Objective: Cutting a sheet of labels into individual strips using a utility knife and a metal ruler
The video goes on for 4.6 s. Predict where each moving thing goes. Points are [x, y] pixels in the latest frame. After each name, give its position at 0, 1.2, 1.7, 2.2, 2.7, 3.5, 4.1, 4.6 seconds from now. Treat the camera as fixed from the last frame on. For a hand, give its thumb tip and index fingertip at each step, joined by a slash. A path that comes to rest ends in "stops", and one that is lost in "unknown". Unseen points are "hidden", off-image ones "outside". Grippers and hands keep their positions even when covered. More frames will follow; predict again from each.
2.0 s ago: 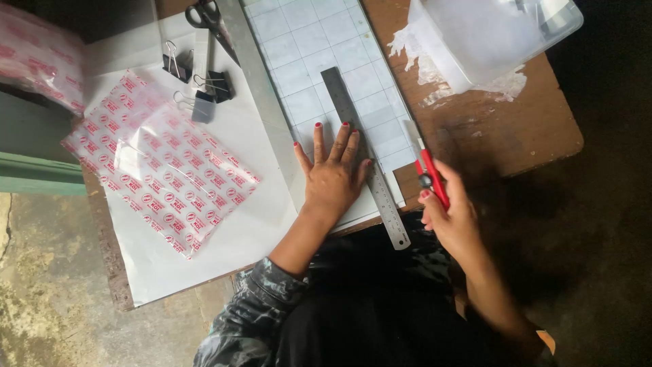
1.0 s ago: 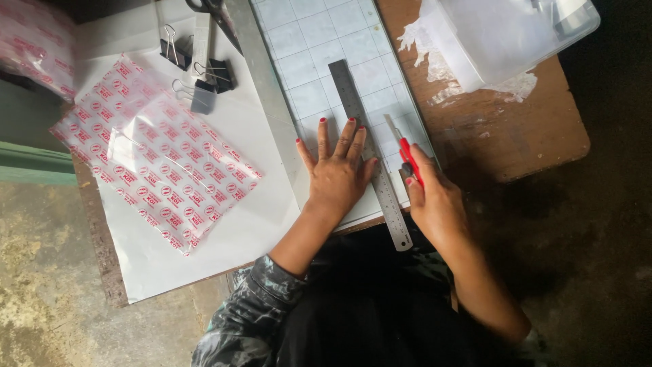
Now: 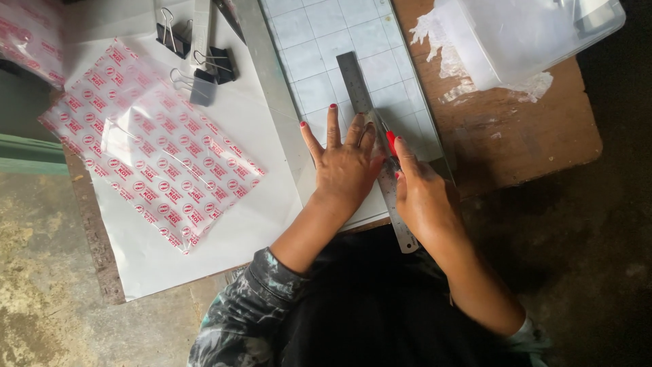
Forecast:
red utility knife: [391, 141] [410, 169] [390, 136] [394, 153] [404, 188] [390, 137] [400, 172] [431, 148]
right hand: [401, 174]/[397, 138] [419, 203]/[417, 169] [397, 167]/[394, 130] [404, 186]/[401, 149] [411, 221]/[407, 186] [398, 169]/[394, 133] [411, 210]/[406, 171] [433, 180]/[435, 138]

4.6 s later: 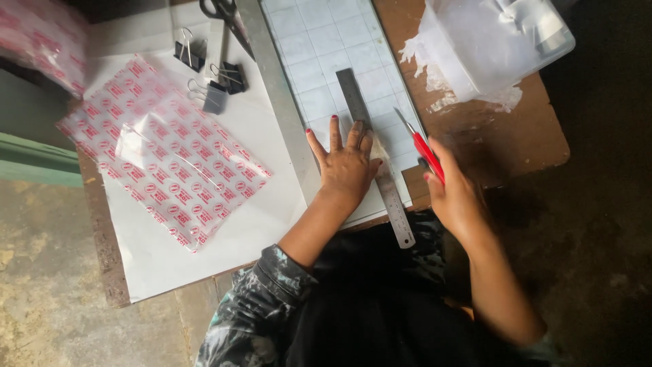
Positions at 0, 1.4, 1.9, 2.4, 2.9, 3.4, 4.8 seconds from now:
red utility knife: [424, 151] [533, 2] [421, 210] [559, 231] [565, 248] [500, 223] [499, 219]
short metal ruler: [376, 159] [376, 159] [375, 153] [493, 127] [506, 135] [434, 159] [440, 151]
clear plastic sheet: [179, 151] [179, 151] [179, 151] [179, 151] [179, 151] [282, 165] [339, 104]
left hand: [378, 164]/[368, 134] [379, 159]/[367, 131] [371, 152]/[364, 122] [395, 155]/[369, 124] [451, 178]/[452, 134] [330, 221]/[303, 186] [350, 205]/[372, 181]
right hand: [426, 180]/[427, 141] [492, 47]/[517, 38] [397, 230]/[412, 229] [492, 236]/[511, 240] [505, 243]/[526, 250] [451, 234]/[468, 240] [454, 226]/[468, 229]

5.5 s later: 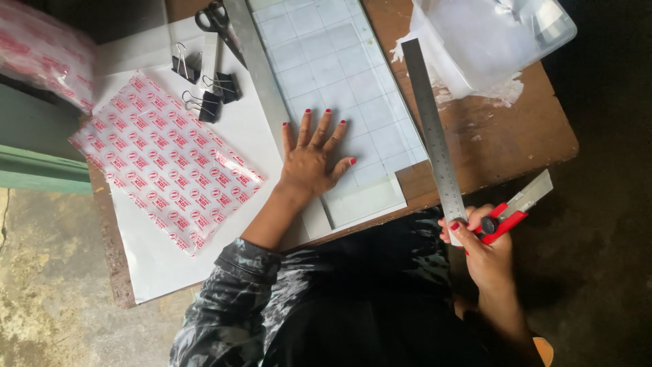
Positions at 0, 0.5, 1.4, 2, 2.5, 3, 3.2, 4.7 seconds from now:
red utility knife: [503, 217] [505, 218] [472, 187] [402, 149] [395, 173] [443, 148] [435, 146] [389, 146]
short metal ruler: [433, 141] [434, 137] [403, 126] [354, 103] stops
left hand: [354, 160]/[345, 123] [357, 155]/[347, 119] [358, 153]/[349, 117] [358, 156]/[342, 109] [361, 154]/[350, 116] [360, 153]/[351, 117] [360, 153]/[351, 117] [362, 125]/[351, 95]
right hand: [456, 224]/[471, 228] [456, 223]/[472, 227] [431, 200]/[445, 204] [382, 170]/[382, 157] [400, 185]/[399, 173] [424, 161]/[439, 152] [418, 163]/[436, 151] [407, 136]/[405, 139]

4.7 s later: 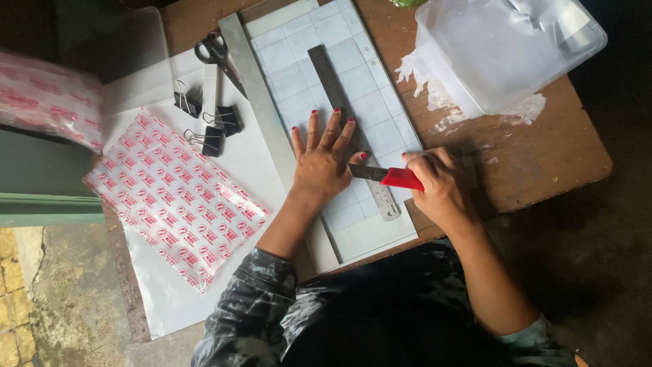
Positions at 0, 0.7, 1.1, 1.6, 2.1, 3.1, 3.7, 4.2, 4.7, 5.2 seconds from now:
red utility knife: [392, 177] [395, 174] [404, 166] [403, 167] [404, 168] [375, 223] [398, 208] [358, 72] [345, 71] [349, 85]
right hand: [411, 166]/[408, 171] [414, 165]/[411, 169] [415, 164]/[414, 163] [415, 164]/[413, 162] [418, 165]/[413, 161] [398, 214]/[388, 215] [400, 209]/[396, 206] [370, 100]/[363, 72] [356, 91]/[348, 67] [361, 109]/[352, 85]

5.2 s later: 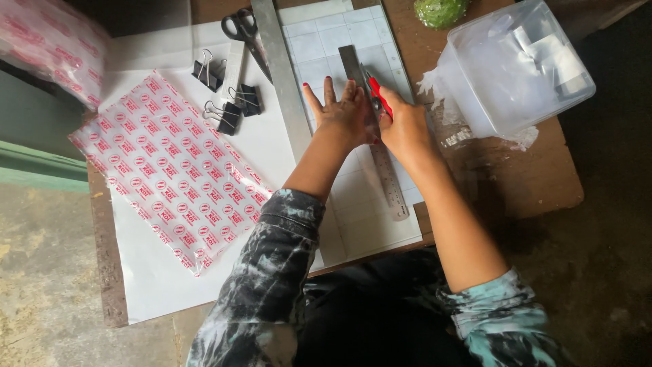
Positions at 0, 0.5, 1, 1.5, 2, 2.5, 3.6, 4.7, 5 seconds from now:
red utility knife: [376, 90] [390, 138] [409, 197] [426, 247] [446, 247] [376, 76] [383, 123] [428, 254] [449, 266]
left hand: [373, 138]/[358, 91] [381, 144]/[361, 87] [383, 148]/[362, 88] [383, 148]/[361, 88] [383, 147]/[361, 87] [375, 141]/[359, 91] [370, 133]/[361, 91] [383, 147]/[362, 87] [385, 146]/[362, 89]
right hand: [383, 115]/[379, 91] [398, 166]/[394, 137] [417, 228]/[417, 200] [434, 282]/[435, 256] [458, 285]/[455, 248] [386, 102]/[384, 77] [389, 155]/[386, 128] [437, 294]/[439, 269] [457, 305]/[460, 277]

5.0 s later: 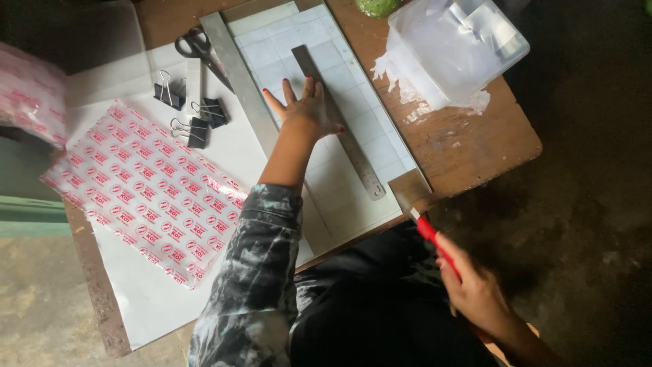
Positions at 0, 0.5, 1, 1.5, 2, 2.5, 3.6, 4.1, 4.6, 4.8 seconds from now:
red utility knife: [428, 231] [370, 138] [370, 123] [444, 129] [363, 209] [357, 204] [347, 190] stops
short metal ruler: [338, 122] [338, 122] [338, 122] [338, 122] [341, 125] [333, 124] [320, 121] [311, 134] stops
clear plastic strip: hidden [377, 113] [402, 130] [443, 120] [434, 126] stops
left hand: [348, 131]/[317, 82] [344, 125]/[318, 83] [344, 128]/[320, 89] [343, 128]/[317, 89] [326, 144]/[309, 119] [324, 147]/[308, 121] [332, 142]/[325, 116] [321, 153]/[315, 125] [314, 153]/[310, 124] [315, 153]/[310, 125]
right hand: [442, 267]/[439, 239] [381, 159]/[395, 148] [380, 151]/[385, 145] [448, 153]/[465, 143] [379, 204]/[385, 202] [373, 197]/[379, 198] [366, 187]/[371, 183] stops

